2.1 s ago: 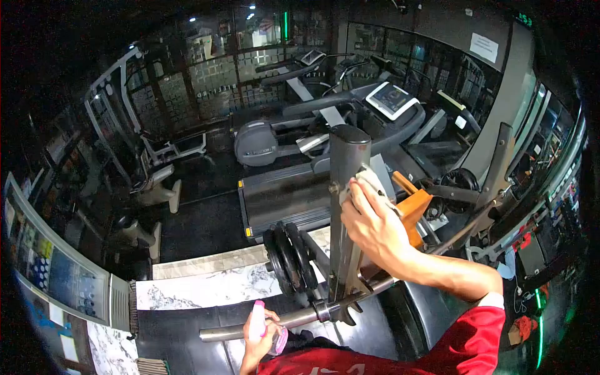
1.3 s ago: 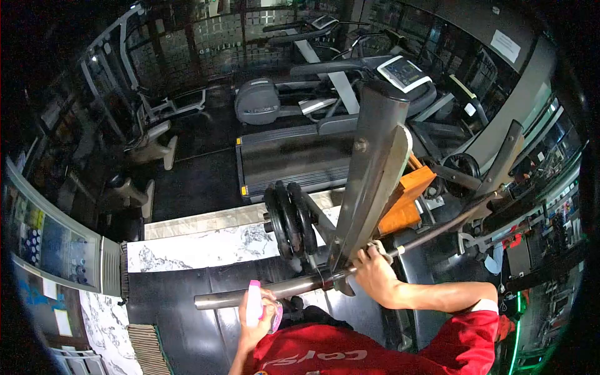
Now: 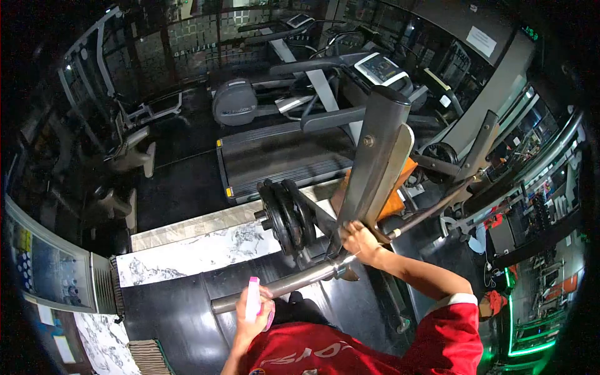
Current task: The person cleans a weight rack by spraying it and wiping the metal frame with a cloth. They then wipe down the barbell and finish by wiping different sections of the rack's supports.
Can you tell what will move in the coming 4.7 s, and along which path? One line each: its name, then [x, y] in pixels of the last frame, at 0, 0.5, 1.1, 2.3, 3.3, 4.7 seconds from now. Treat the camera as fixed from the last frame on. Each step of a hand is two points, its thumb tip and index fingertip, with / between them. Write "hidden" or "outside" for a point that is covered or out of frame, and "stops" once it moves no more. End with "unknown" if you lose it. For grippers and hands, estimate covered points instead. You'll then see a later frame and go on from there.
pink and white spray bottle: [257, 303] [261, 293] [261, 288] [234, 287] [253, 283] [245, 291]
beige cleaning cloth: [349, 230] [395, 104] [374, 221] [374, 90] [364, 207] [343, 229]
left hand: [271, 301]/[263, 294] [275, 293]/[270, 284] [275, 287]/[271, 278] [244, 285]/[242, 276] [267, 283]/[265, 274] [259, 289]/[255, 274]
right hand: [350, 243]/[348, 237] [404, 139]/[394, 112] [368, 240]/[367, 234] [383, 87]/[381, 79] [367, 218]/[364, 205] [342, 221]/[333, 221]

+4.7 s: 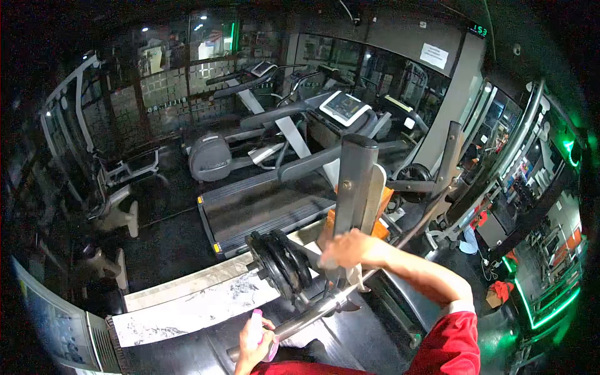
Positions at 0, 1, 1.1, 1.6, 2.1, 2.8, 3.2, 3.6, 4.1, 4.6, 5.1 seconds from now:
pink and white spray bottle: [259, 336] [256, 335] [254, 334] [266, 328] [264, 321] [274, 314] [265, 313] [273, 314] [268, 317] [282, 321] [289, 317]
beige cleaning cloth: [337, 264] [349, 173] [359, 180] [362, 261] [370, 196] [377, 171] [362, 269] [383, 164] [374, 238] [372, 285] [412, 169]
left hand: [271, 332]/[264, 319] [266, 330]/[261, 322] [263, 331]/[257, 319] [275, 327]/[271, 309] [273, 317]/[269, 310] [285, 311]/[280, 301] [275, 309]/[272, 301] [284, 310]/[282, 303] [277, 311]/[274, 305] [291, 318]/[290, 307] [297, 315]/[297, 301]
right hand: [335, 258]/[327, 260] [357, 196]/[337, 186] [363, 207]/[352, 191] [366, 281]/[362, 275] [370, 226]/[368, 199] [378, 206]/[373, 178] [352, 282]/[351, 275] [396, 171]/[399, 147] [369, 253]/[380, 230] [383, 280]/[380, 274] [421, 174]/[421, 160]

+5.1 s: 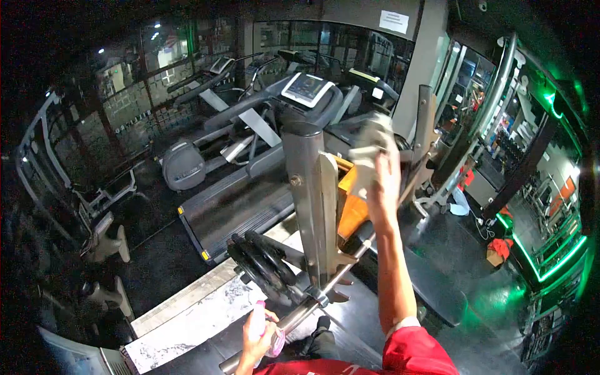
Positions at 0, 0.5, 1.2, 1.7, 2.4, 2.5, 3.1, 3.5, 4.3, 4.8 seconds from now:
pink and white spray bottle: [265, 328] [292, 316] [321, 333] [365, 356] [395, 342] [395, 342] [399, 299] [400, 292] stops
beige cleaning cloth: [369, 150] [338, 234] [327, 232] [367, 257] [357, 294] [347, 296] [322, 288] [344, 270] [342, 266] [361, 250]
left hand: [274, 325]/[270, 310] [297, 310]/[290, 299] [323, 322]/[317, 318] [366, 348]/[356, 348] [396, 333]/[389, 334] [394, 333]/[390, 334] [397, 288]/[389, 293] [399, 281]/[389, 289] stops
right hand: [381, 155]/[380, 137] [343, 233]/[335, 227] [332, 239]/[325, 233] [369, 239]/[359, 232] [353, 282]/[342, 281] [349, 283]/[338, 278] [336, 283]/[323, 288] [361, 258]/[350, 266] [356, 262]/[341, 260] [363, 246]/[355, 243]

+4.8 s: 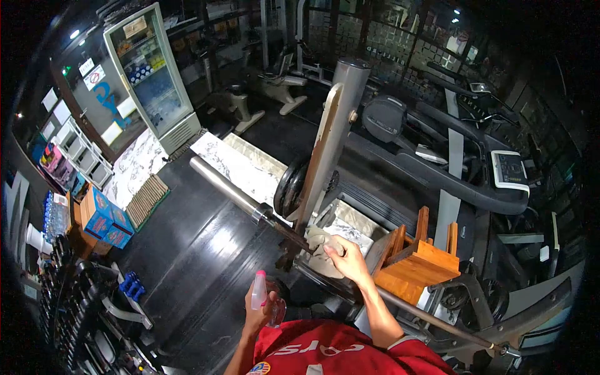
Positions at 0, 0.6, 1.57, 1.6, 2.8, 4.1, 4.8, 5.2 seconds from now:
pink and white spray bottle: [266, 298] [264, 300] [273, 298] [273, 298] [257, 301] [276, 294] [276, 290] [294, 279]
beige cleaning cloth: [322, 251] [311, 247] [306, 247] [307, 247] [326, 260] [339, 261] [347, 279] [361, 261]
left hand: [275, 293]/[271, 288] [274, 295]/[269, 289] [284, 292]/[281, 290] [284, 292]/[281, 289] [267, 295]/[264, 291] [295, 304]/[284, 283] [299, 292]/[289, 281] [311, 274]/[302, 267]
right hand: [325, 251]/[329, 243] [319, 241]/[325, 231] [310, 251]/[314, 234] [312, 248]/[315, 233] [332, 255]/[337, 249] [353, 261]/[345, 254] [360, 282]/[356, 270] [373, 262]/[366, 252]

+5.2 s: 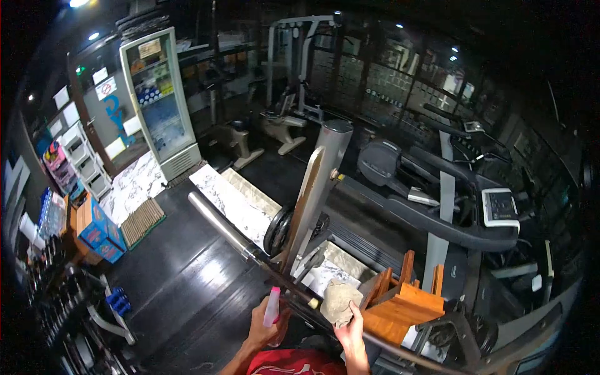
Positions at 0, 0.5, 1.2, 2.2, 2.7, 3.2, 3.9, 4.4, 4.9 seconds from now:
pink and white spray bottle: [274, 313] [303, 310] [315, 298] [332, 285] [308, 313] [310, 315] [302, 323] [306, 323] [301, 324]
beige cleaning cloth: [339, 302] [378, 282] [362, 289] [377, 173] [299, 187] [363, 146] [337, 194] [340, 145] [339, 155]
left hand: [290, 310]/[282, 303] [318, 306]/[309, 305] [326, 294]/[319, 288] [351, 283]/[346, 276] [320, 307]/[314, 302] [323, 314]/[321, 309] [314, 319]/[311, 314] [314, 314]/[308, 307] [308, 317]/[303, 312]
right hand: [351, 303]/[345, 294] [389, 280]/[381, 277] [370, 290]/[366, 284] [382, 177]/[394, 159] [303, 214]/[301, 196] [367, 159]/[379, 138] [350, 187]/[357, 165] [338, 157]/[349, 139] [337, 154]/[339, 138]

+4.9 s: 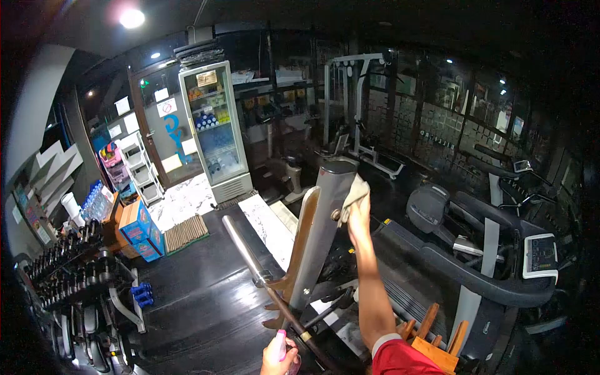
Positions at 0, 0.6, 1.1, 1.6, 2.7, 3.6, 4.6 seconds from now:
pink and white spray bottle: [283, 351] [281, 354] [274, 358] [269, 360] [266, 361] [252, 365] [263, 356]
beige cleaning cloth: [354, 196] [337, 245] [326, 272] [354, 210] [306, 277] [280, 279] [294, 278]
left hand: [293, 346]/[289, 341] [291, 351]/[289, 345] [283, 354]/[280, 349] [278, 357]/[275, 350] [277, 357]/[274, 348] [262, 358]/[257, 353] [274, 351]/[269, 345]
right hand: [352, 195]/[356, 180] [342, 238]/[334, 227] [328, 273]/[330, 257] [360, 205]/[359, 194] [302, 284]/[319, 267] [289, 292]/[283, 276] [296, 291]/[297, 270]

